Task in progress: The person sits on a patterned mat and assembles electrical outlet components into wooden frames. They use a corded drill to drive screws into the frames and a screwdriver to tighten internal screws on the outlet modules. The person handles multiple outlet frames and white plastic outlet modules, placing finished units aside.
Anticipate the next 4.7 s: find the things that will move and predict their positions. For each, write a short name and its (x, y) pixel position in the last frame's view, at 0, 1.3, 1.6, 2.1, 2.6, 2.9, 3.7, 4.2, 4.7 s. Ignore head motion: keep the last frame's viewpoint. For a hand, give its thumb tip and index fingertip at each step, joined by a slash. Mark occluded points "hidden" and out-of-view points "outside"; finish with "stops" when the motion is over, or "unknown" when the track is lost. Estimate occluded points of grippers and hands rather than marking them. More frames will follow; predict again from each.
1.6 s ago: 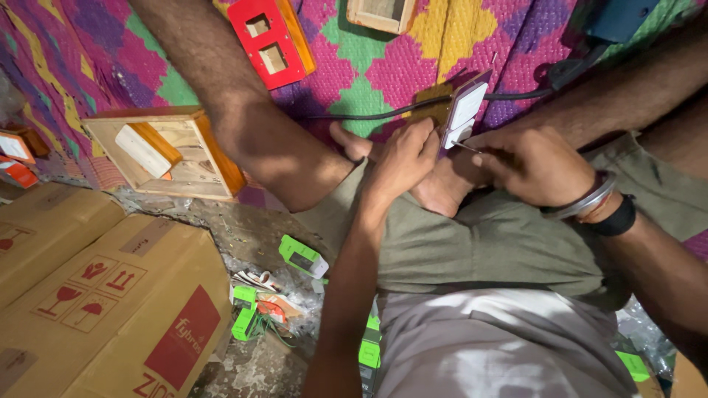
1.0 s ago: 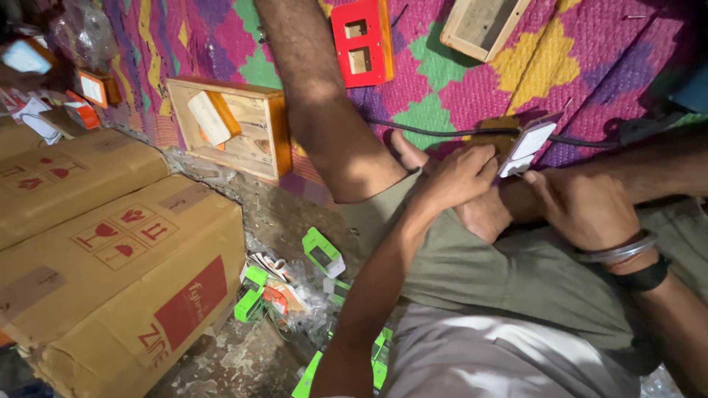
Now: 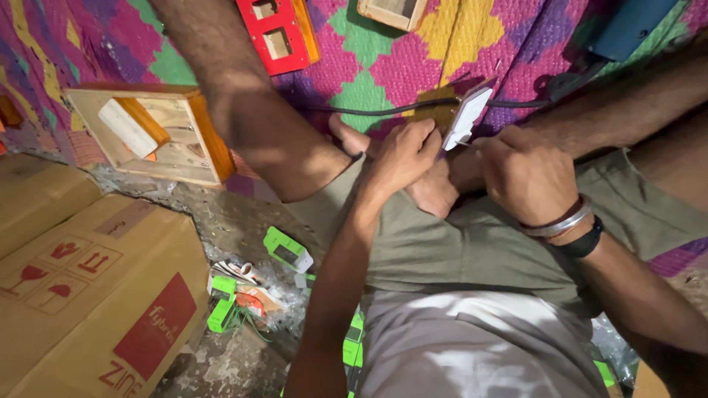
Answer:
purple faceplate with white socket and switch: (468, 115) (473, 115) (476, 85) (479, 68) (501, 58) (514, 50) (523, 78) (513, 84) (524, 93)
yellow-handled screwdriver: (469, 145) hidden hidden hidden (492, 105) (493, 103) hidden hidden hidden
left hand: (435, 135)/(429, 139) (439, 135)/(432, 138) (451, 107)/(444, 108) (454, 87)/(447, 87) (454, 88)/(463, 67) (461, 89)/(468, 64) (481, 99)/(474, 89) (471, 100)/(472, 80) (479, 116)/(487, 104)
right hand: (486, 159)/(480, 150) (476, 150)/(476, 145) (508, 147)/(514, 119) (518, 137)/(511, 112) (500, 128)/(513, 65) (493, 124)/(508, 53) (526, 113)/(500, 87) (514, 122)/(497, 98) (521, 122)/(518, 103)

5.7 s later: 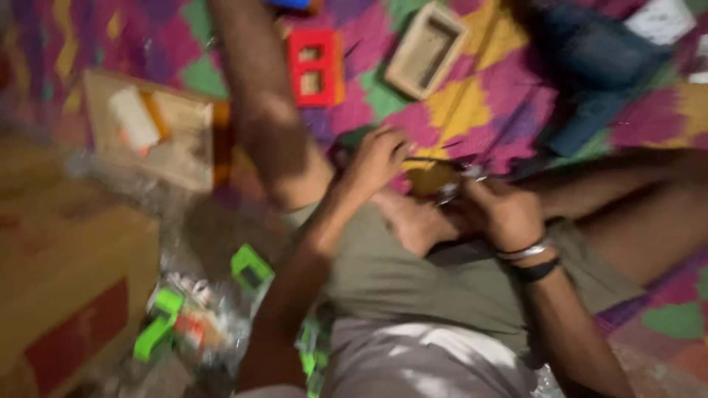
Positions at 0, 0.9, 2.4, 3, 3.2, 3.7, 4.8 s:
purple faceplate with white socket and switch: (461, 184) (469, 163) (465, 135) (456, 141) (521, 110) (447, 149) (405, 136)
yellow-handled screwdriver: hidden (503, 198) (434, 114) stops
left hand: (404, 146)/(403, 142) (430, 189)/(441, 181) (434, 134)/(443, 118) (422, 130)/(433, 123) (382, 113)/(385, 104) (430, 179)/(403, 116) (415, 163)/(386, 103)
right hand: (465, 201)/(464, 184) (476, 197)/(498, 190) (497, 141)/(495, 130) (486, 150)/(485, 144) (547, 119)/(551, 127) (483, 153)/(483, 148) (485, 137)/(490, 133)

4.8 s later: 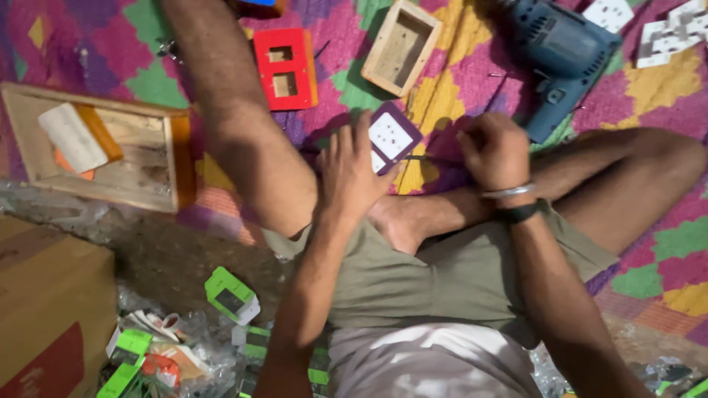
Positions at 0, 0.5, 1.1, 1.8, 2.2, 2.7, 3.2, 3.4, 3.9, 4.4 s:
purple faceplate with white socket and switch: (386, 139) (414, 151) (432, 156) (455, 167) (446, 167) (401, 105) (470, 154) (478, 187) (468, 189) (453, 155)
left hand: (398, 166)/(365, 107) (410, 185)/(394, 121) (407, 167)/(405, 116) (420, 185)/(445, 142) (439, 212)/(425, 154) (381, 135)/(390, 131) (413, 177)/(416, 156) (419, 206)/(426, 196) (420, 214)/(423, 213) (416, 166)/(410, 157)
right hand: (464, 134)/(469, 130) (440, 160)/(435, 151) (438, 162)/(441, 156) (446, 163)/(465, 142) (477, 146)/(476, 134) (507, 117)/(499, 116) (439, 181)/(443, 169) (434, 187)/(435, 168) (429, 188)/(435, 172) (458, 175)/(473, 144)

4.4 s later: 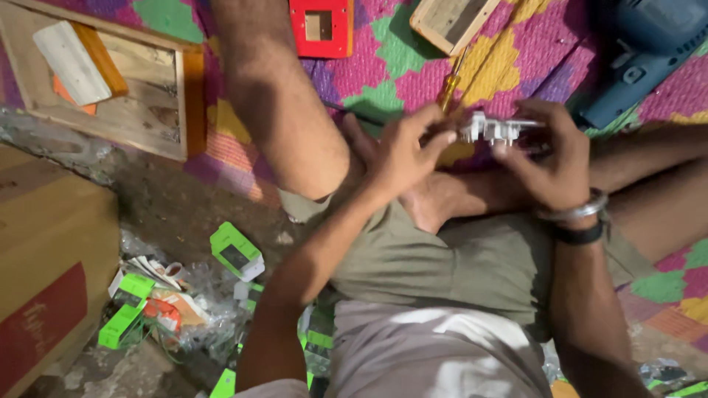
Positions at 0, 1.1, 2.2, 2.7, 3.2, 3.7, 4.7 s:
purple faceplate with white socket and switch: (498, 128) (496, 127) (479, 145) (445, 124) (432, 108) (388, 90) (437, 98)
left hand: (452, 135)/(447, 125) (471, 135)/(467, 117) (468, 189)/(483, 103) (438, 152)/(440, 85) (443, 135)/(410, 65) (423, 115)/(379, 59) (438, 123)/(439, 63)
right hand: (503, 151)/(523, 117) (518, 132)/(523, 132) (492, 177)/(497, 153) (576, 98)/(676, 58) (597, 88)/(676, 56) (607, 100)/outside unknown

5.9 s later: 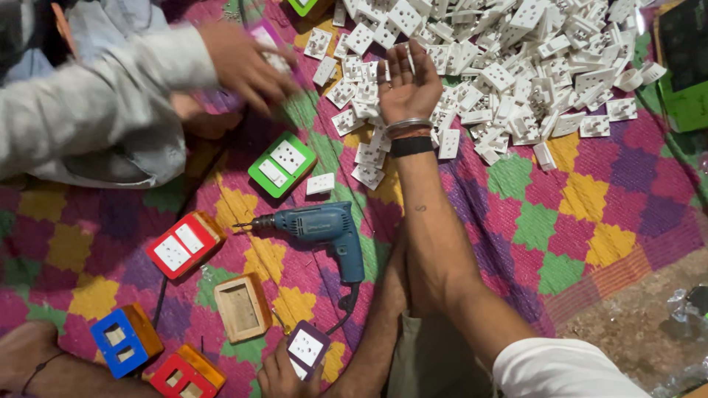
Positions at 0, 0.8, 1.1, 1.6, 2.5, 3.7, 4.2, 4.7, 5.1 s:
purple faceplate with white socket and switch: (304, 350) (300, 364) (297, 355) (300, 358) (290, 360) (296, 379) (309, 359) (281, 343) (247, 347)
left hand: (322, 355)/(285, 337) (314, 382)/(275, 352) (310, 375)/(273, 349) (310, 378)/(274, 351) (302, 380)/(261, 354) (291, 378)/(257, 360) (320, 390)/(277, 362) (277, 370)/(285, 359) (256, 375)/(262, 359)
right hand: (426, 53)/(413, 40) (300, 200)/(318, 220) (290, 242)/(281, 259) (335, 287)/(325, 290) (329, 305)/(335, 305) (288, 362)/(285, 353) (317, 324)/(310, 317) (339, 277)/(339, 278) (336, 345)/(334, 338)

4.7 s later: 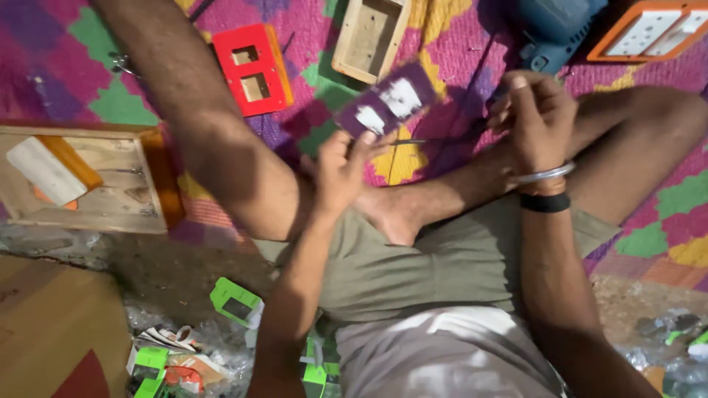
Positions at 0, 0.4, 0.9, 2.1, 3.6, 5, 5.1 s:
purple faceplate with white socket and switch: (388, 106) (348, 81) (303, 79) (262, 90) (334, 87) (326, 81) (328, 82)
left hand: (370, 131)/(379, 126) (345, 121)/(354, 107) (314, 123)/(320, 104) (285, 136)/(284, 113) (334, 125)/(341, 128) (325, 125)/(337, 114) (326, 123)/(338, 113)
right hand: (512, 78)/(502, 81) (430, 149)/(431, 141) (434, 142)/(446, 132) (477, 112)/(480, 97) (350, 118)/(352, 114) (332, 152)/(337, 123) (332, 153)/(339, 120)

